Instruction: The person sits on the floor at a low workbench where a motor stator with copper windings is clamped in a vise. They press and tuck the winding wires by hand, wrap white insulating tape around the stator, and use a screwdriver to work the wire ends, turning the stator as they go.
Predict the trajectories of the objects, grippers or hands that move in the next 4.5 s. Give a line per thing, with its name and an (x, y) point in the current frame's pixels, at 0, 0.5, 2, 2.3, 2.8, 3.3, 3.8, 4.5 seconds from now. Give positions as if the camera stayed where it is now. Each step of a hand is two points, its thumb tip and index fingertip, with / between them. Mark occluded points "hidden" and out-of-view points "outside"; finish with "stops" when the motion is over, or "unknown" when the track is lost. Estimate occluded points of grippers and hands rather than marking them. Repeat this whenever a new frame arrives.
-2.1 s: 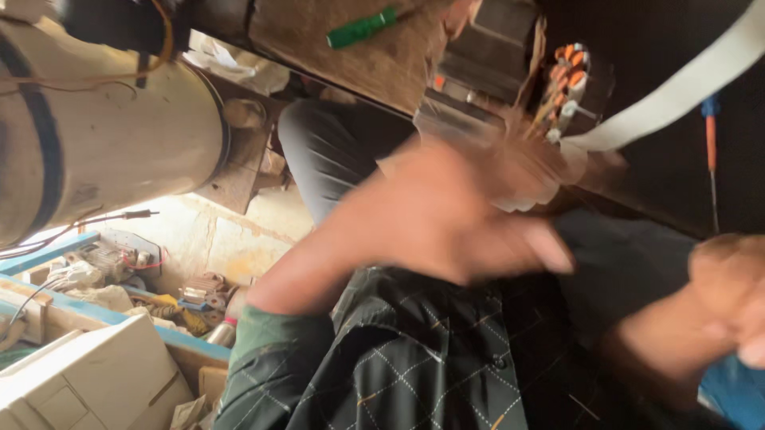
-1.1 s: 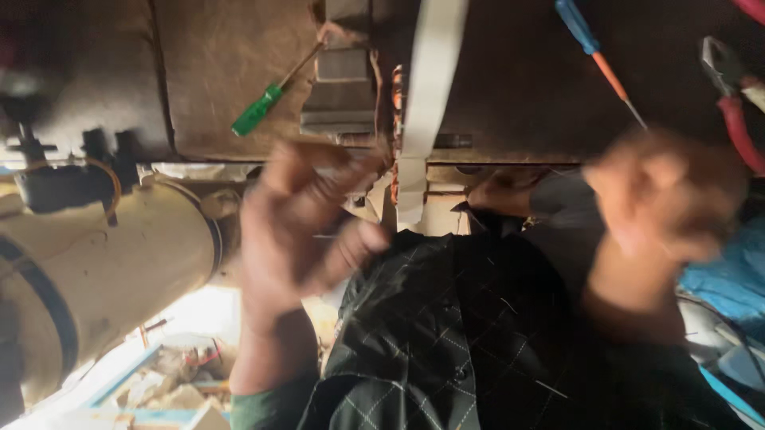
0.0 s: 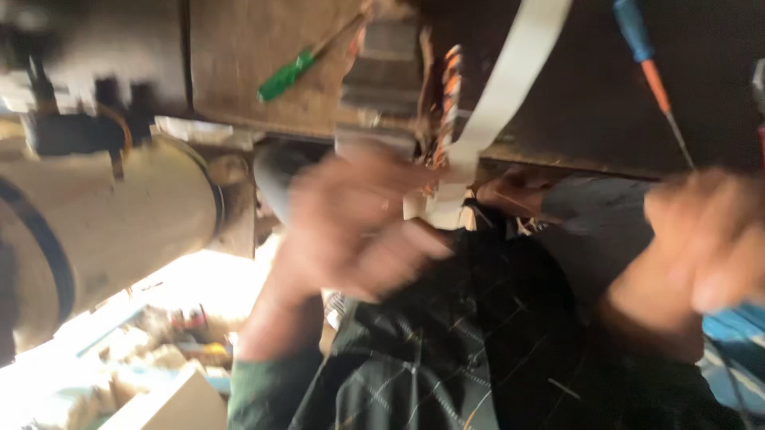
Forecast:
thin copper winding wire: hidden hidden hidden (492, 190) (512, 198) hidden hidden (496, 190)
left hand: (474, 255)/(467, 233) (445, 201)/(455, 182) (440, 197)/(440, 167) (558, 366)/(594, 296) (546, 330)/(520, 289) (542, 312)/(526, 250) (475, 257)/(459, 214) (574, 377)/(582, 314)
right hand: (674, 258)/(639, 250) (631, 232)/(608, 217) (539, 197)/(521, 182) (665, 277)/(639, 269) (658, 279)/(642, 266) (694, 269)/(681, 256) (680, 237)/(657, 224) (637, 258)/(611, 252)

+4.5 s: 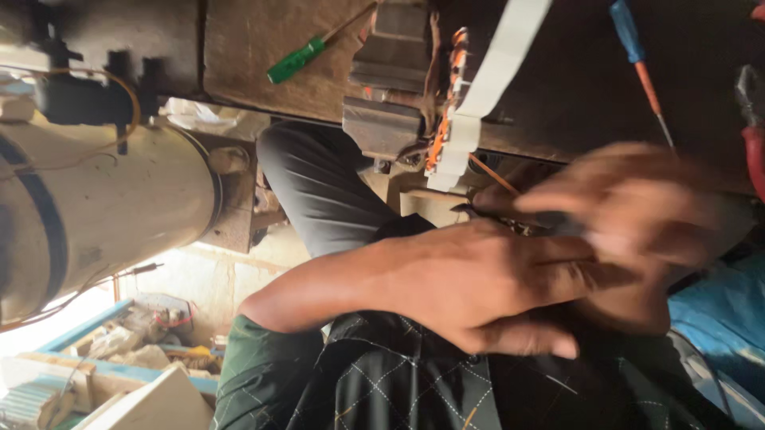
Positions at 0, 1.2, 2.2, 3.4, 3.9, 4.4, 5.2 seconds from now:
thin copper winding wire: (495, 176) (467, 175) (488, 174) (480, 170) hidden hidden hidden
left hand: (567, 345)/(575, 289) (500, 292)/(504, 255) (543, 326)/(570, 260) (507, 259)/(513, 231) (434, 142)/(439, 107) (467, 149)/(475, 119) (474, 170)/(473, 119)
right hand: (628, 249)/(603, 244) (555, 224)/(543, 219) (640, 244)/(597, 245) (555, 215)/(540, 215) (694, 135)/(689, 129) (538, 132)/(561, 94) (536, 126)/(560, 108)

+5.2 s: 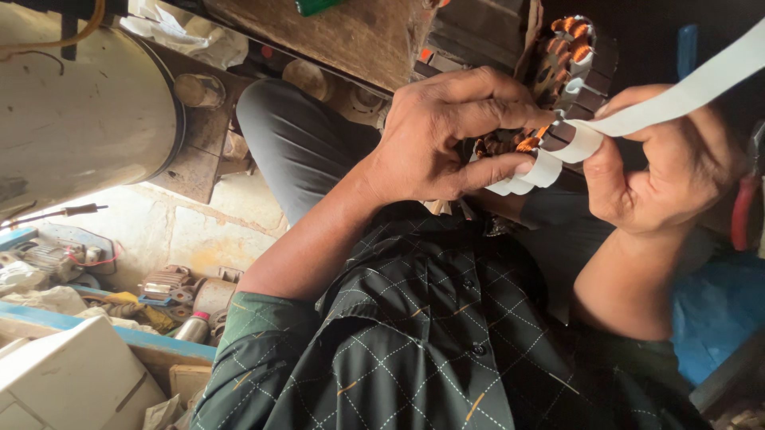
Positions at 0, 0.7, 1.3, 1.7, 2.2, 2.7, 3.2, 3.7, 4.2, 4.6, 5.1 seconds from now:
thin copper winding wire: hidden hidden hidden hidden (568, 183) hidden hidden hidden hidden (587, 176) hidden
left hand: (524, 174)/(542, 119) (499, 236)/(507, 185) (493, 135)/(489, 90) (580, 287)/(631, 282) (639, 318)/(652, 306) (533, 194)/(565, 125) (495, 150)/(488, 125) (476, 140)/(457, 127) (504, 214)/(524, 170) (617, 365)/(615, 335) (525, 165)/(540, 100)
right hand: (589, 137)/(613, 123) (563, 245)/(562, 238) (609, 197)/(602, 184) (674, 248)/(671, 239) (638, 318)/(638, 314) (662, 255)/(671, 251) (612, 209)/(611, 204) (551, 183)/(555, 171) (596, 208)/(596, 200) (691, 282)/(687, 279) outside

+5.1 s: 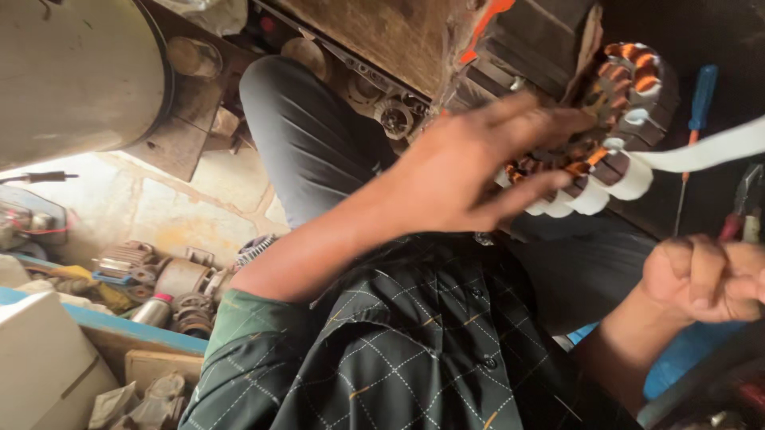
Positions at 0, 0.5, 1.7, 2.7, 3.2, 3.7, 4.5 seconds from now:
left hand: (552, 185)/(579, 122) (561, 179)/(584, 137) (531, 187)/(600, 90) (536, 156)/(587, 59) (512, 154)/(587, 78) (545, 164)/(585, 89) (594, 277)/(659, 244)
right hand: outside outside outside (732, 294)/(725, 283) (716, 279)/(711, 274) unknown

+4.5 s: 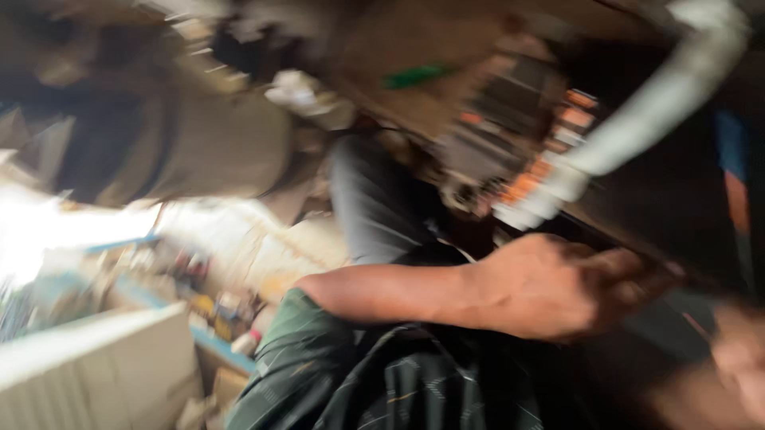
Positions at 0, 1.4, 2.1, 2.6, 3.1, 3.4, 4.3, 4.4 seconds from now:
left hand: (612, 310)/(668, 271) (572, 347)/(597, 300) (518, 181)/(510, 169) (519, 200)/(530, 174) (507, 190)/(505, 173) (556, 358)/(572, 331) (469, 175)/(485, 135) (456, 197)/(483, 125)
right hand: (742, 360)/(720, 347) (635, 319)/(632, 291) (640, 252)/(636, 238) (647, 256)/(626, 247) (634, 259)/(606, 251) (673, 335)/(643, 319) outside (764, 245)/outside

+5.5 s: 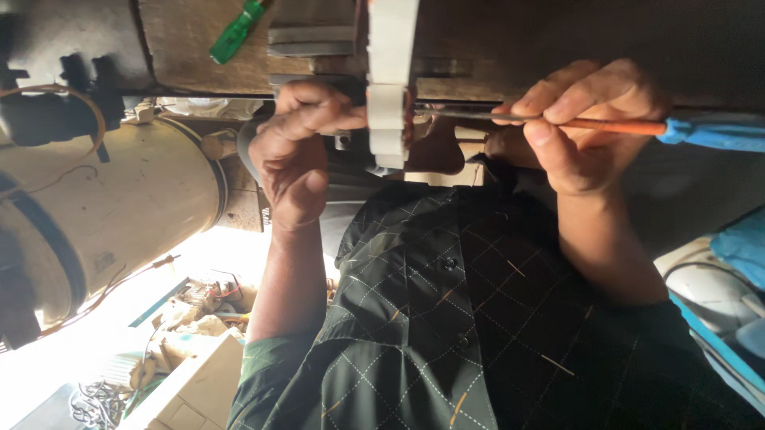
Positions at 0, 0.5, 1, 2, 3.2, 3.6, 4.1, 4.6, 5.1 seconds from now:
blue-handled screwdriver with orange shaft: (628, 127) (597, 110) (602, 109) (614, 106) outside outside stops
thin copper winding wire: hidden hidden hidden hidden hidden hidden (437, 144) (460, 152) (488, 131)
left hand: (327, 181)/(341, 105) (354, 172)/(369, 107) (403, 120)/(412, 66) (345, 190)/(351, 123) (366, 183)/(371, 96) (371, 187)/(372, 95) (479, 309)/(490, 263) (528, 367)/(539, 311) (581, 356)/(638, 318)
right hand: (538, 116)/(559, 99) (527, 110)/(547, 94) (480, 97)/(493, 77) (517, 106)/(537, 94) outside (467, 127)/(478, 110) (585, 263)/(580, 242) (619, 219)/(598, 206) (669, 184)/(648, 183)

